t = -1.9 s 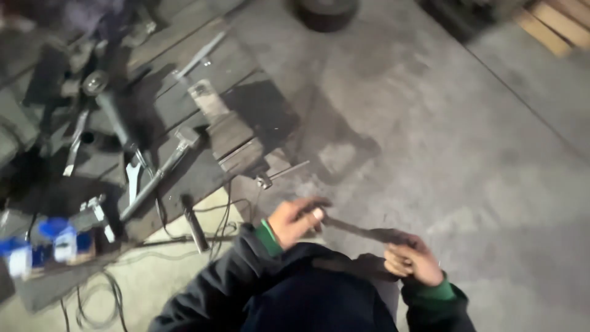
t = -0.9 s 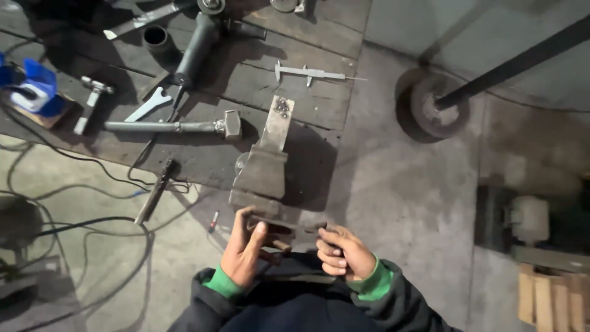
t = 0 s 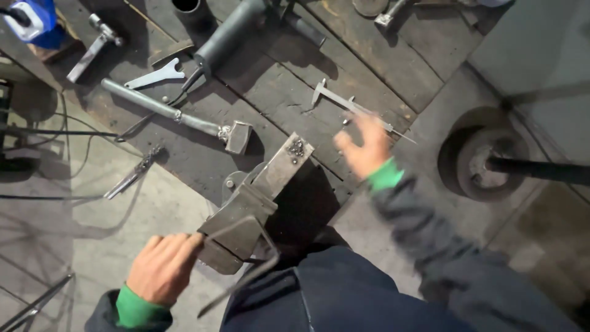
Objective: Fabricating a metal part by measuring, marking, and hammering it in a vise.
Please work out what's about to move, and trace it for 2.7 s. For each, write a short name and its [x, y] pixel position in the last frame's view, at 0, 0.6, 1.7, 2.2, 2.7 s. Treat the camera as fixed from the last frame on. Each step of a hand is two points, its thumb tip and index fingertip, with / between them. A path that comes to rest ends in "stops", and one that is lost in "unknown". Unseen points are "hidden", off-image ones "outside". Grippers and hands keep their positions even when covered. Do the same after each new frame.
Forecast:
U-shaped bent steel bracket: [245, 256] [219, 247] [221, 228] stops
steel vernier caliper: [355, 109] [364, 115] [255, 220] [253, 221] [247, 218]
left hand: [194, 252]/[198, 235] [187, 248]/[180, 229] [187, 238]/[185, 223] stops
right hand: [339, 137]/[344, 116] [372, 132]/[383, 119] [271, 218]/[256, 202] [272, 221]/[244, 206] [268, 219]/[238, 204]

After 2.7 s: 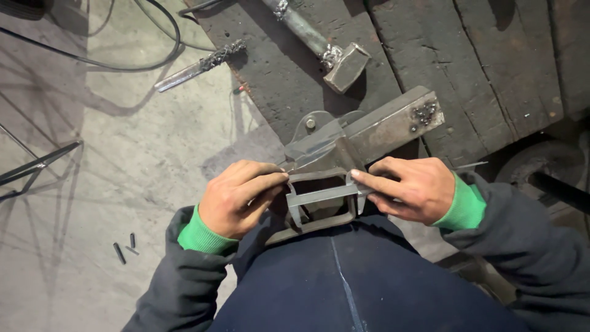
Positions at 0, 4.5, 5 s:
left hand: [278, 192]/[282, 176] [268, 136]/[278, 128] [270, 120]/[273, 113]

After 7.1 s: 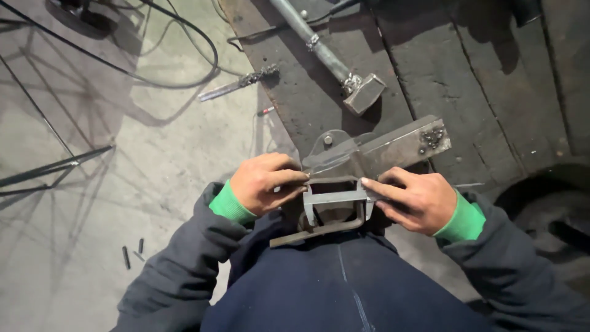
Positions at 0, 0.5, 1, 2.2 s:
left hand: [300, 191]/[304, 177] [298, 190]/[302, 175] [269, 40]/[265, 31] outside

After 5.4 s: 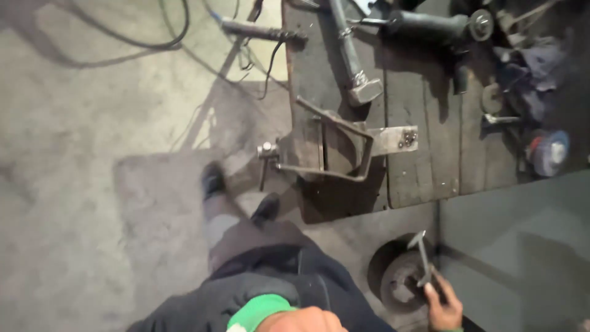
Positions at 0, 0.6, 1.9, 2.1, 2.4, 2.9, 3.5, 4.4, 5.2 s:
U-shaped bent steel bracket: [336, 148] [336, 148] [367, 164] [369, 163] [374, 161] [383, 157] stops
steel vernier caliper: [426, 267] [432, 197] [383, 170] stops
white marker with green tip: hidden outside [339, 140] [337, 137] [338, 135] [371, 129] [341, 120] [335, 118] [334, 121]
right hand: [428, 287]/[435, 274] [436, 208]/[440, 185] [393, 185]/[388, 157] [393, 184]/[387, 159] [394, 185]/[388, 158] [394, 183]/[387, 156] [397, 181]/[391, 154] [399, 184]/[391, 154] [400, 185]/[391, 154]

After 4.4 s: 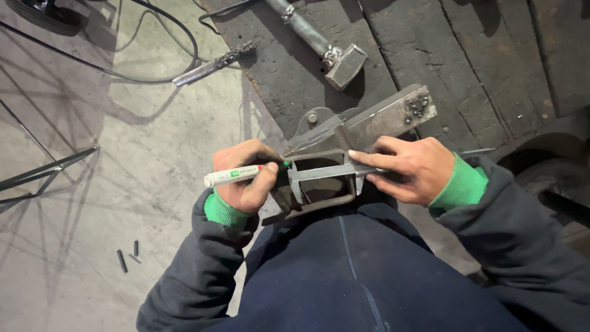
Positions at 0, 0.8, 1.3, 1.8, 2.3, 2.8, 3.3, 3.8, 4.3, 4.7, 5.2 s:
steel vernier caliper: [351, 169] [351, 170] [351, 170] [351, 170] [351, 169] [350, 171] [351, 170] [352, 171] [353, 169] [362, 208] [363, 217]
white marker with green tip: [242, 173] [243, 176] [247, 176] [250, 178] [250, 176] [251, 177] [254, 179] [257, 184] [251, 180] [249, 177] [246, 179]
left hand: [271, 166]/[274, 162] [271, 168]/[276, 163] [274, 167]/[277, 164] [275, 168]/[278, 165] [276, 167]/[277, 164] [277, 167]/[279, 165] [280, 166]/[281, 164] [283, 169]/[281, 167] [278, 169]/[279, 168] [275, 169]/[278, 165] [274, 173]/[276, 168]
right hand: [373, 182]/[351, 153] [376, 182]/[352, 152] [376, 183]/[352, 153] [375, 182]/[353, 153] [376, 182]/[352, 153] [375, 183]/[351, 154] [375, 184]/[352, 155] [374, 184]/[352, 154] [375, 182]/[353, 153] [388, 219]/[361, 193] [385, 229]/[362, 204]

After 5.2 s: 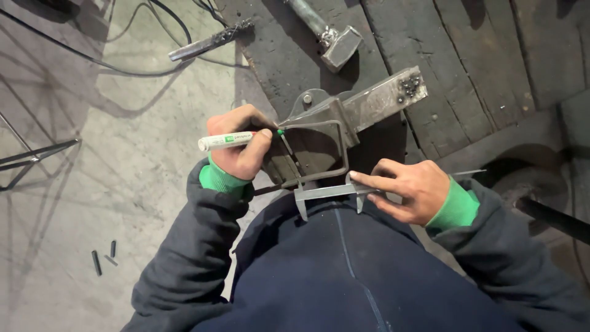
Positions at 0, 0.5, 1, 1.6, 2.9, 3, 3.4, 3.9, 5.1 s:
steel vernier caliper: [353, 189] [352, 182] [353, 183] [350, 182] [351, 183] [351, 183] [351, 183] [351, 182] [437, 250]
white marker with green tip: [237, 139] [233, 142] [255, 206] [257, 200] [261, 201] [260, 200] [262, 201] [260, 203] [345, 292]
left hand: [266, 134]/[267, 131] [263, 136]/[266, 132] [281, 194]/[286, 189] [279, 186]/[282, 182] [283, 185]/[284, 182] [283, 184]/[285, 180] [285, 187]/[285, 183] [283, 187]/[284, 182] [367, 269]/[359, 261]
right hand: [374, 201]/[352, 175] [373, 193]/[351, 168] [376, 194]/[350, 168] [374, 193]/[346, 166] [375, 195]/[346, 166] [375, 195]/[346, 166] [374, 194]/[347, 166] [374, 194]/[347, 166] [449, 244]/[436, 226]

